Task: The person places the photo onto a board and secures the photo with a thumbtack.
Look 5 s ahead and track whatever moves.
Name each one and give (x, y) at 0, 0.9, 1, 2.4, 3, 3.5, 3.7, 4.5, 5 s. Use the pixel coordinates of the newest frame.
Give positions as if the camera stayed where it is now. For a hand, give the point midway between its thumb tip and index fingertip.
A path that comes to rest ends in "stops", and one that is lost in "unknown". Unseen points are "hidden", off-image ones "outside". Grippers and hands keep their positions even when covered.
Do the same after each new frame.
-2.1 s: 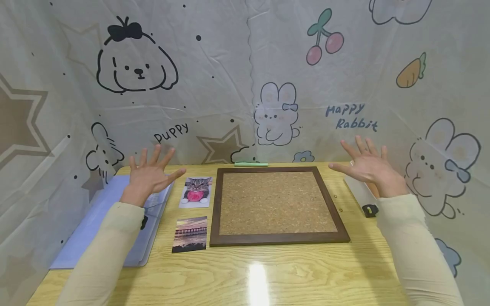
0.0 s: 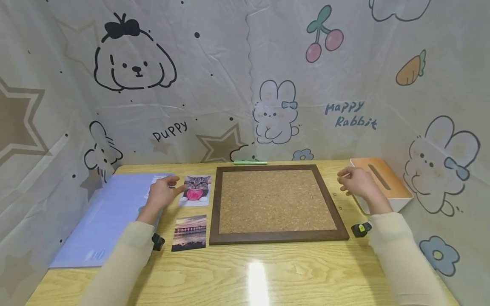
small thumbtack: (335, 194) (335, 194) (335, 194) (335, 197) (332, 191) (328, 188) (327, 187) (320, 182) (314, 181)
left hand: (184, 180) (188, 191) (187, 191) (187, 196) (186, 196) (188, 196) (188, 196) (183, 188) (185, 181)
right hand: (335, 176) (335, 186) (335, 186) (334, 197) (331, 191) (325, 186) (324, 185) (319, 180) (312, 181)

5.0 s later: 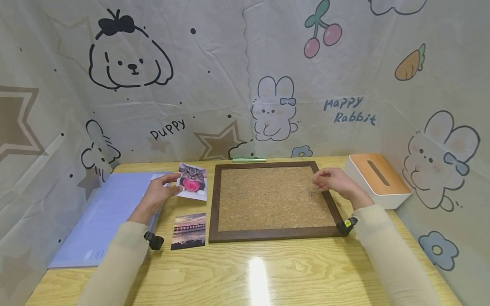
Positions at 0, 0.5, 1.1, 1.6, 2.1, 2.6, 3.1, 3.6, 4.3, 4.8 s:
cat photo with pink heart: (192, 182) (207, 180) (227, 185) (236, 192) (242, 200) (245, 202) stops
small thumbtack: (313, 178) (306, 178) (291, 178) (283, 178) (275, 178) (265, 181) (252, 186) (245, 187) stops
left hand: (183, 179) (197, 178) (216, 183) (226, 189) (232, 198) (235, 203) stops
right hand: (311, 178) (303, 178) (290, 177) (280, 179) (274, 180) (265, 181) (252, 187) (246, 189) stops

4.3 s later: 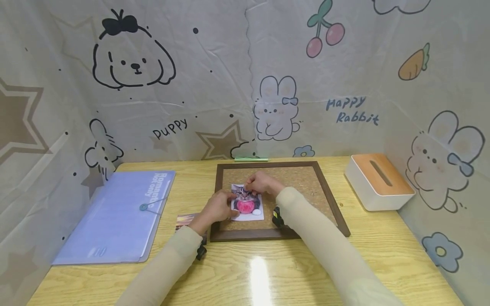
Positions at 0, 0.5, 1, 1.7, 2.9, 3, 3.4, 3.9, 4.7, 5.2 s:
sunset bridge photo: (185, 221) (185, 221) (185, 221) (185, 221) (185, 221) (185, 221) (185, 221) (185, 221) (191, 231) (190, 232)
right hand: (246, 189) (246, 188) (247, 188) (250, 187) (279, 182) (283, 181) (298, 181) (318, 182) (333, 189) (337, 194)

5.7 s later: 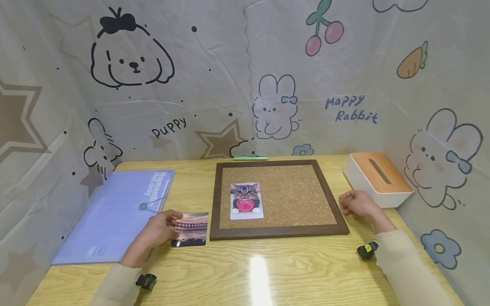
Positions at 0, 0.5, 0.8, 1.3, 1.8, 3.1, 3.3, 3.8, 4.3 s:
sunset bridge photo: (191, 229) (192, 229) (193, 229) (194, 216) (202, 205) (258, 194) (265, 195) (280, 197) (289, 197)
small thumbtack: (341, 202) (341, 203) (341, 202) (339, 196) (335, 189) (317, 179) (312, 178) (304, 177) (302, 178)
left hand: (182, 224) (183, 223) (184, 220) (184, 207) (191, 197) (246, 190) (253, 190) (269, 190) (278, 192)
right hand: (337, 200) (338, 203) (337, 201) (336, 194) (332, 187) (314, 176) (310, 176) (301, 176) (300, 178)

